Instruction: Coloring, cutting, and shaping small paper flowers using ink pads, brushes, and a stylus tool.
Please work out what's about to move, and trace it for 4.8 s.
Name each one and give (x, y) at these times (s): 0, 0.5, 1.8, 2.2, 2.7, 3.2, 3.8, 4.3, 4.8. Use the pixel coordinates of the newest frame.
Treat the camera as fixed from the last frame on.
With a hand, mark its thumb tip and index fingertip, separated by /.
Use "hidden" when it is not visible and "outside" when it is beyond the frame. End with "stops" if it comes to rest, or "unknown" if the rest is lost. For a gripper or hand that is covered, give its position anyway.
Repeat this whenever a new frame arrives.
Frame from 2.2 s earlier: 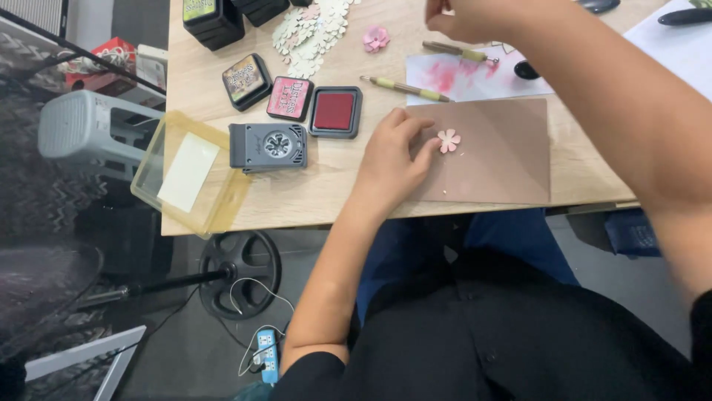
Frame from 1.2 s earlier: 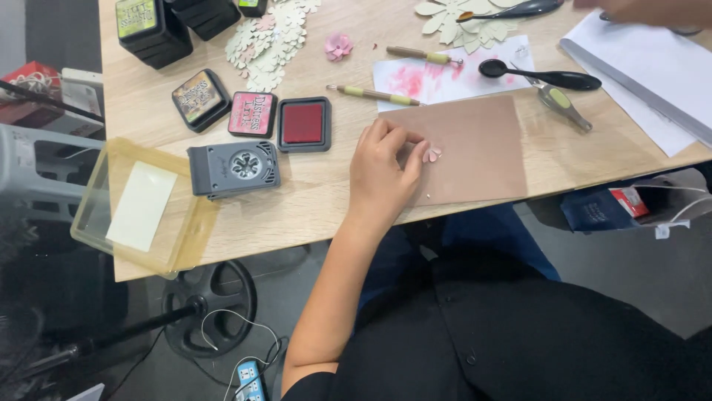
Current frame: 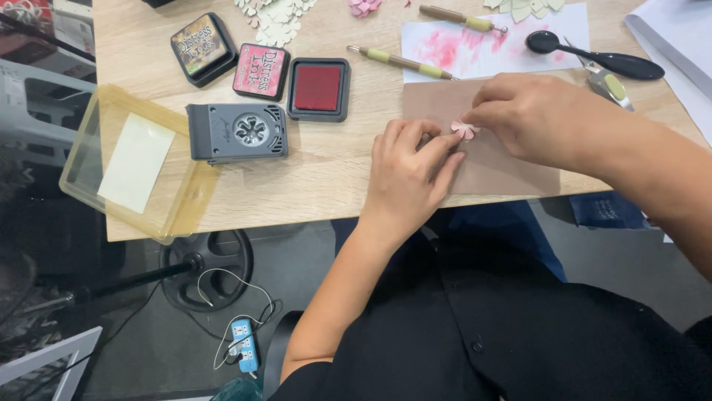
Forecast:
small pale pink paper flower: (465, 130) (465, 130) (464, 129) (467, 131) (472, 126) (432, 101) outside outside outside
left hand: (459, 152)/(459, 136) (460, 151)/(461, 131) (460, 151)/(444, 149) (463, 130)/(455, 135) (464, 127)/(453, 139) (415, 99)/(409, 116) outside/(368, 5) outside/(360, 0) outside
right hand: (496, 120)/(474, 123) (491, 121)/(472, 122) (491, 129)/(469, 123) (486, 126)/(475, 125) (490, 115)/(475, 115) outside (418, 0)/(409, 1) (412, 3)/(403, 3) outside

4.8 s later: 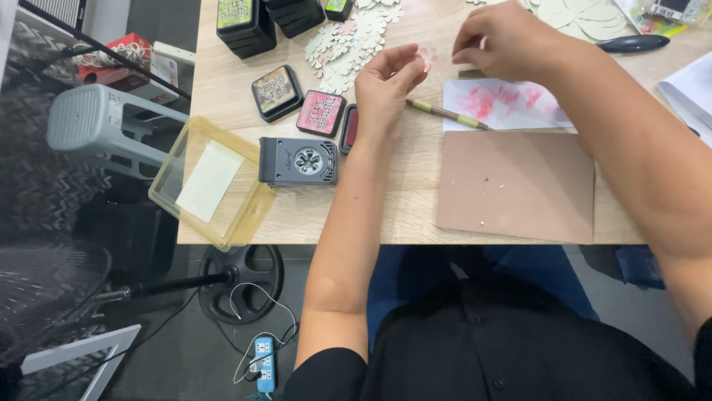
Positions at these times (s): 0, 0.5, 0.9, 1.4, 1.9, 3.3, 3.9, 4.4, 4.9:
small pale pink paper flower: (428, 58) (447, 63) (453, 63) (454, 64) (456, 63) (457, 65) (455, 67) (454, 74) (449, 51)
left hand: (425, 61)/(419, 48) (442, 59)/(435, 50) (448, 60)/(440, 53) (452, 60)/(445, 55) (451, 61)/(443, 56) (456, 63)/(441, 53) (447, 65)/(433, 53) (453, 68)/(437, 52) (253, 72)/(257, 68)
right hand: (461, 57)/(458, 60) (452, 67)/(455, 62) (455, 65)/(457, 63) (459, 67)/(460, 63) (456, 73)/(466, 63) (463, 61)/(471, 39) (480, 57)/(473, 33) (455, 70)/(465, 52) (459, 17)/(456, 21)

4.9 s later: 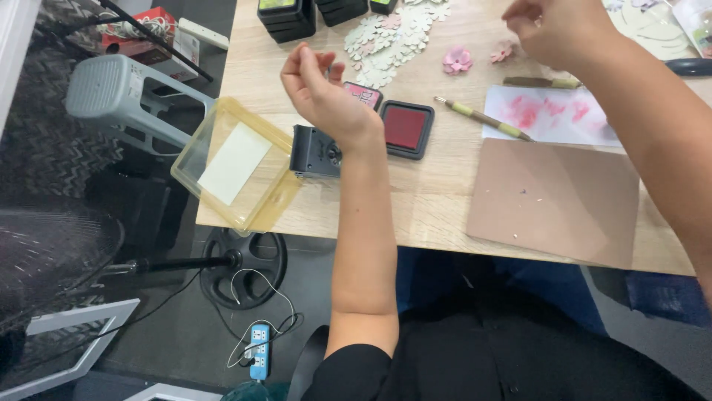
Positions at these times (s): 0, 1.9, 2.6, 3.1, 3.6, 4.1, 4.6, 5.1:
small cream paper flower cutout: hidden (441, 36) (485, 67) (486, 64) (474, 64) (507, 95) (523, 103) (517, 100)
slim ball stylus with two green grips: (484, 119) (484, 119) (484, 119) (482, 121) (520, 56) (675, 50) stops
black oval blending brush: (702, 143) (702, 143) (702, 143) (702, 143) (702, 143) (702, 143) (627, 95) (603, 83)
pink-stained white scrap paper: (557, 115) (557, 115) (557, 115) (557, 115) (557, 115) (560, 107) (557, 110) (542, 100)
left hand: (302, 56)/(306, 52) (425, 50)/(412, 34) (477, 71)/(475, 74) (476, 68)/(482, 67) (465, 67)/(470, 63) (496, 96)/(505, 94) (499, 117)/(516, 103) (519, 141)/(514, 102)
right hand: (512, 21)/(507, 24) (450, 31)/(448, 24) (648, 141)/(661, 130) (493, 134)/(501, 124) (535, 71)/(524, 65) (616, 88)/(629, 82) (582, 90)/(569, 75) (581, 90)/(552, 73)

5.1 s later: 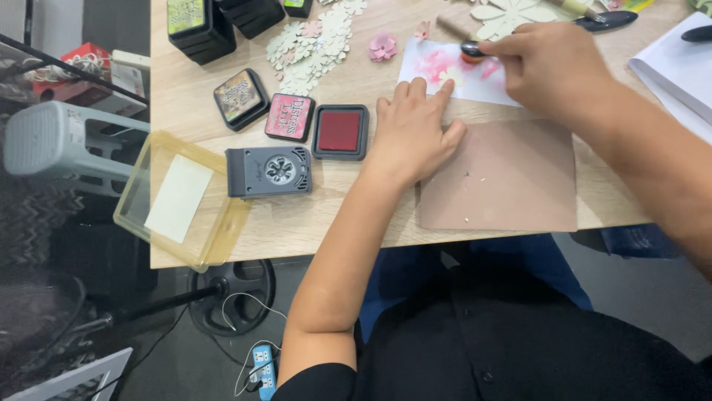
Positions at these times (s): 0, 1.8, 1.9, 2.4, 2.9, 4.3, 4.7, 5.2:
black oval blending brush: (521, 48) (500, 25) (497, 31) (493, 41) (479, 52) (518, 42) (512, 47) (492, 49)
pink-stained white scrap paper: (473, 75) (490, 74) (486, 71) (479, 76) (474, 73) (483, 71) (481, 71) (475, 73)
left hand: (460, 120)/(449, 80) (494, 134)/(446, 78) stops
right hand: (511, 57)/(481, 44) (488, 37)/(482, 38) (484, 44)/(471, 42) (473, 52)/(461, 49) (470, 57)/(453, 56) (499, 48)/(483, 48) (501, 50)/(482, 57) (472, 54)/(459, 55)

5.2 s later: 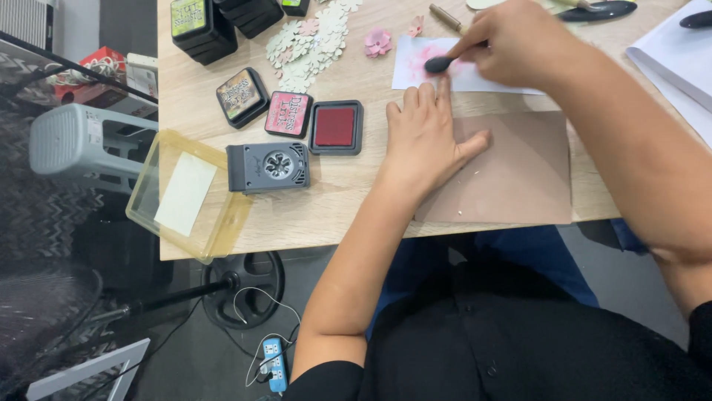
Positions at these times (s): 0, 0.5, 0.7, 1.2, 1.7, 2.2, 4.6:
black oval blending brush: (483, 46) (530, 9) (513, 32) (509, 38) (501, 38) (502, 38) (501, 21)
left hand: (492, 134)/(443, 74) (475, 109)/(435, 70) (483, 103)/(435, 70) (448, 95)/(438, 69) (444, 108)/(436, 69) (444, 112)/(435, 69) (465, 114)/(432, 68)
right hand: (468, 51)/(455, 52) (516, 14)/(500, 20) (496, 39)/(481, 39) (493, 43)/(476, 42) (483, 47)/(467, 45) (484, 50)/(469, 49) (488, 36)/(481, 39)

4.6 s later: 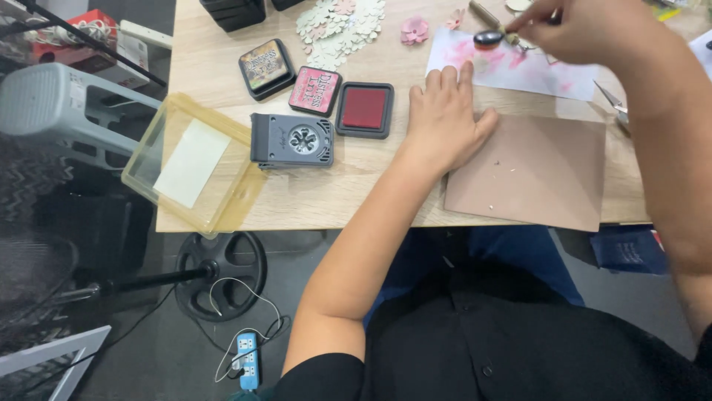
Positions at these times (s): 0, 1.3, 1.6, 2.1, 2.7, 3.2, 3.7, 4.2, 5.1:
black oval blending brush: (538, 21) (527, 38) (534, 34) (543, 41) (550, 39) (545, 38) (535, 49) (537, 56) hidden
right hand: (524, 35)/(516, 37) (516, 41)/(499, 43) (512, 38)/(498, 38) (526, 52)/(512, 53) (528, 47)/(516, 49) (528, 45)/(509, 45) (528, 52)/(511, 55) (526, 57)/(512, 61) (543, 15)/(556, 2)

